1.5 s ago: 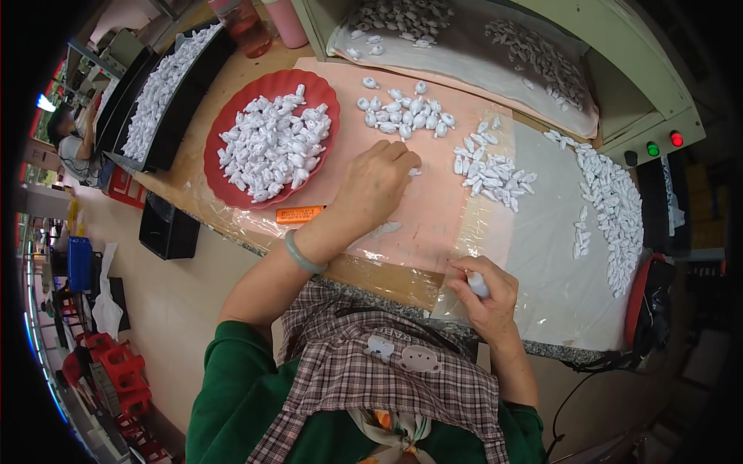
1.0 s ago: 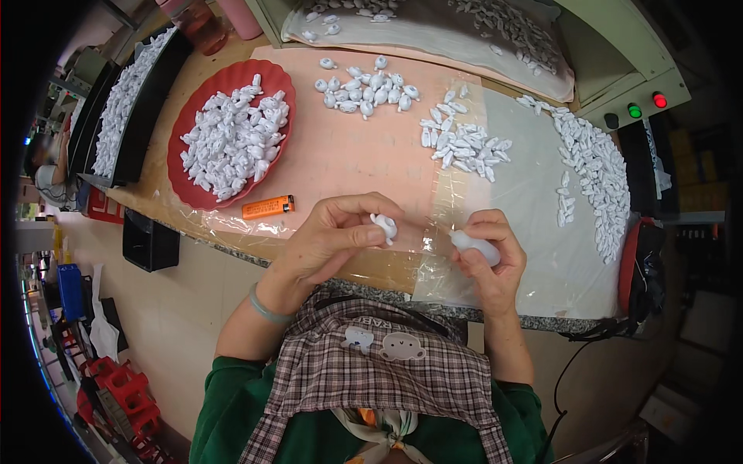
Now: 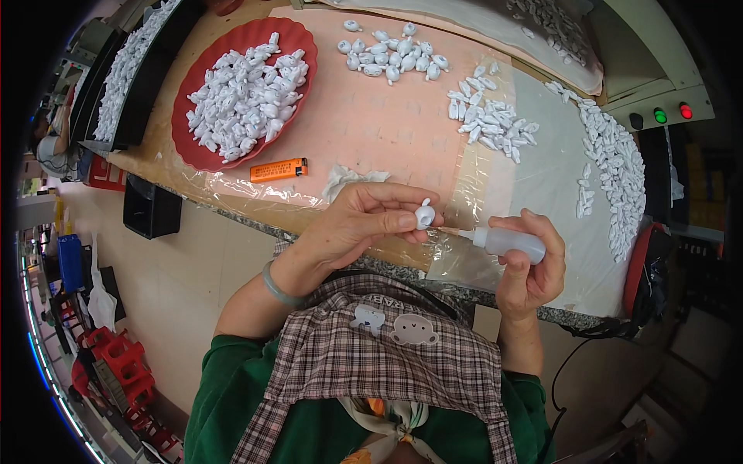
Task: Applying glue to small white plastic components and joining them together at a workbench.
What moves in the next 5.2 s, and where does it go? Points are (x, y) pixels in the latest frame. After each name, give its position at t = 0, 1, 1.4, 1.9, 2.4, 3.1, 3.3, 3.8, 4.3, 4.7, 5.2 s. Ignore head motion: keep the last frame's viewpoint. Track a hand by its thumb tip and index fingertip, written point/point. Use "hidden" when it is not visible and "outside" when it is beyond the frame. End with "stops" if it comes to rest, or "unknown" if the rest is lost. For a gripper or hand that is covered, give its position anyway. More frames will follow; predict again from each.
translucent glue bottle: (506, 242) (504, 243) (501, 248) (504, 237) (527, 175) (517, 182) (495, 208) (479, 224) (466, 244) (461, 254) (457, 258)
round white plastic part: (425, 215) (424, 226) (419, 219) (417, 213) (407, 212) (416, 214) (423, 211) (423, 219) (417, 235) (412, 249) (410, 255)
slender white plastic part: hidden hidden hidden hidden hidden (482, 177) (453, 206) (440, 220) (433, 238) (426, 253) (424, 258)
left hand: (413, 218)/(432, 196) (417, 230)/(424, 217) (415, 226)/(417, 209) (412, 221)/(412, 203) (402, 219)/(403, 201) (412, 223)/(422, 196) (421, 225)/(430, 200) (420, 232)/(428, 205) (412, 246)/(424, 223) (407, 263)/(420, 238) (405, 270)/(417, 243)
right hand: (509, 253)/(524, 211) (506, 251)/(517, 221) (494, 260)/(518, 227) (504, 248)/(518, 215) (507, 169)/(516, 156) (489, 182)/(491, 174) (465, 208)/(467, 204) (449, 222)/(452, 219) (435, 241)/(439, 235) (425, 259)/(431, 253) (423, 262)/(428, 255)

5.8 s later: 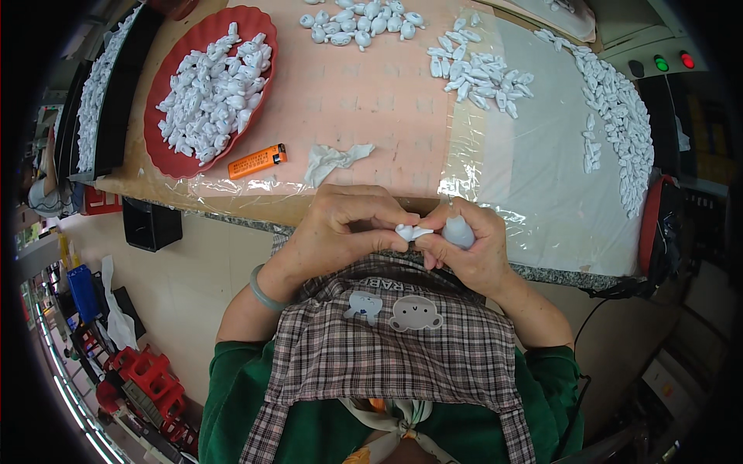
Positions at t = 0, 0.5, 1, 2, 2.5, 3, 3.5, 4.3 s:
translucent glue bottle: (457, 231) (456, 237) (487, 213) (496, 202) (520, 184) (521, 200) (514, 202) (520, 207)
round white plastic part: (405, 232) (400, 218) hidden hidden hidden hidden hidden hidden
round white plastic part: hidden hidden hidden (403, 100) (411, 166) (421, 184) (423, 187) (421, 197)
left hand: (404, 248)/(413, 221) (398, 231)/(410, 207) (207, 105)/(199, 72) (407, 115)/(416, 94) (398, 173)/(423, 150) (406, 187)/(430, 167) (406, 191)/(430, 172) (412, 201)/(422, 187)
right hand: (421, 237)/(425, 229) (417, 233)/(427, 215) (454, 206)/(460, 191) (471, 200)/(483, 168) (507, 196)/(529, 150) (538, 212)/(538, 158) (527, 215)/(530, 164) (530, 223)/(541, 173)

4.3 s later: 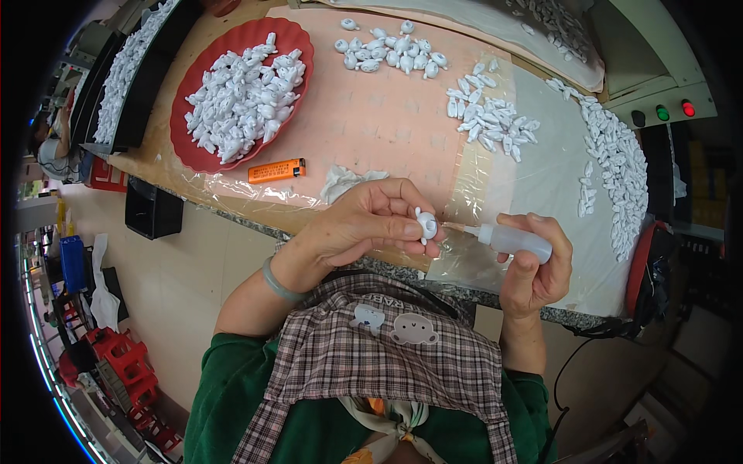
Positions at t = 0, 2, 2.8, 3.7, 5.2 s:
translucent glue bottle: (513, 241) (528, 171) (498, 235) (486, 238) (468, 256)
round white plastic part: (426, 225) (414, 215) (432, 226) (432, 231) (418, 242)
slender white plastic part: hidden hidden (453, 233) (449, 236) (436, 246)
left hand: (417, 227)/(428, 216) (407, 218)/(415, 207) (427, 231)/(438, 217) (428, 245)/(436, 224) (412, 255)/(425, 235)
right hand: (521, 256)/(535, 213) (520, 170)/(526, 156) (465, 228)/(464, 223) (451, 241)/(452, 232) (429, 253)/(440, 237)

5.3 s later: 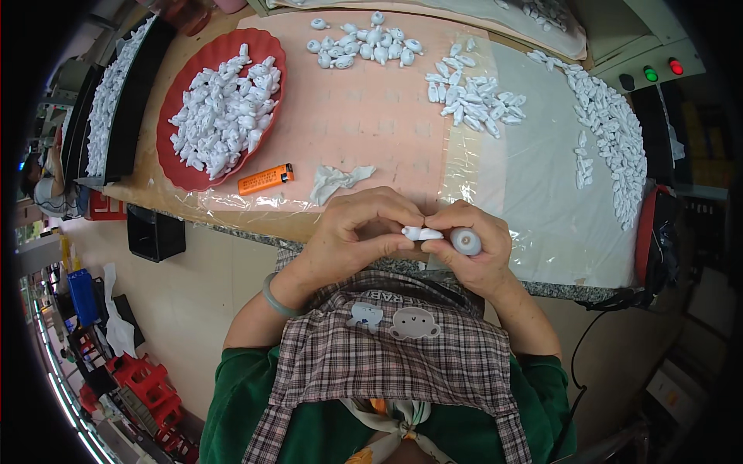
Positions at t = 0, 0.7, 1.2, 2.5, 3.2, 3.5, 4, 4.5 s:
translucent glue bottle: (466, 240) (490, 224) (485, 225) (514, 209) (506, 212) (508, 213) (505, 222) (492, 229)
left hand: (408, 245)/(417, 224) (283, 92)/(289, 66) (347, 71)/(345, 62) (407, 200)/(429, 186) (410, 203)/(434, 192) (410, 206)/(435, 194) (412, 206)/(427, 196) (416, 211)/(420, 186)
right hand: (425, 243)/(435, 224) (453, 223)/(461, 207) (451, 225)/(457, 209) (528, 220)/(533, 164) (516, 223)/(524, 173) (519, 225)/(529, 176) (506, 241)/(527, 193) (487, 247)/(510, 206)

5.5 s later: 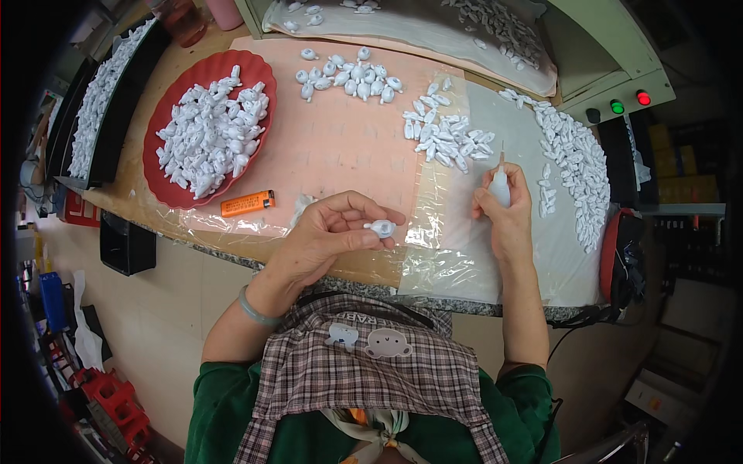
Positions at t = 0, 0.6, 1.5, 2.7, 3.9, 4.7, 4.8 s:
translucent glue bottle: (500, 187) (491, 180) (448, 256) (429, 297) (427, 272) (441, 260) (444, 259)
round white plastic part: (382, 227) (373, 233) (391, 247) (382, 289) (369, 264) hidden hidden
slender white plastic part: hidden (460, 186) (407, 247) (394, 290) (387, 265) hidden hidden
left hand: (376, 233)/(382, 217) (364, 234)/(377, 215) (387, 257)/(391, 236) (379, 302)/(389, 279) (366, 272)/(377, 253) (238, 121)/(237, 91) (237, 126)/(232, 97)
right hand: (483, 184)/(491, 176) (461, 187)/(464, 178) (409, 249)/(414, 242) (390, 295)/(401, 285) (392, 273)/(402, 253) (409, 257)/(418, 241) (408, 258)/(418, 240)

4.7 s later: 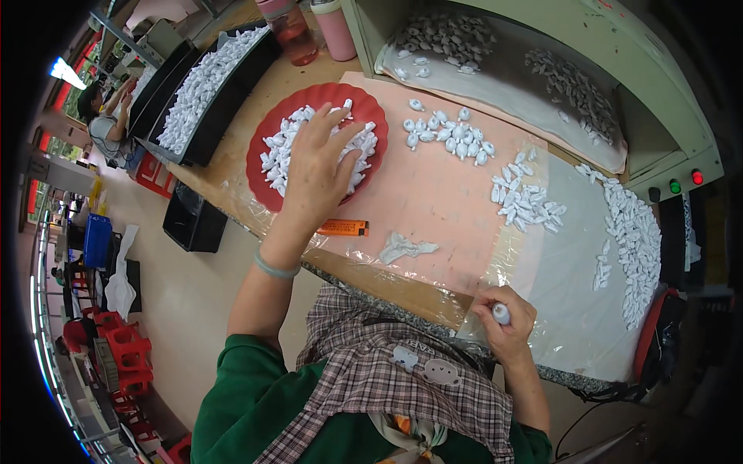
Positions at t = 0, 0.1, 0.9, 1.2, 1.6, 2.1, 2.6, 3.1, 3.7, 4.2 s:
translucent glue bottle: (500, 313) (503, 313) (491, 306) (487, 307) (483, 310) (484, 308) (484, 307) (492, 306) (501, 304) (530, 293)
cluster of round white plastic parts: (450, 135) (450, 135) (450, 135) (455, 133) (471, 152) stops
round white plastic part: hidden hidden hidden hidden hidden (482, 205) (482, 205) (483, 217) (485, 233) (462, 272)
left hand: (350, 153)/(353, 127) (347, 156)/(345, 129) (411, 131)/(426, 108) (423, 126)/(430, 111) (427, 164)/(446, 149) (413, 128)/(421, 122) (459, 194)/(470, 184) (467, 214)/(477, 209) (474, 249)/(486, 232) (449, 274)/(465, 263)

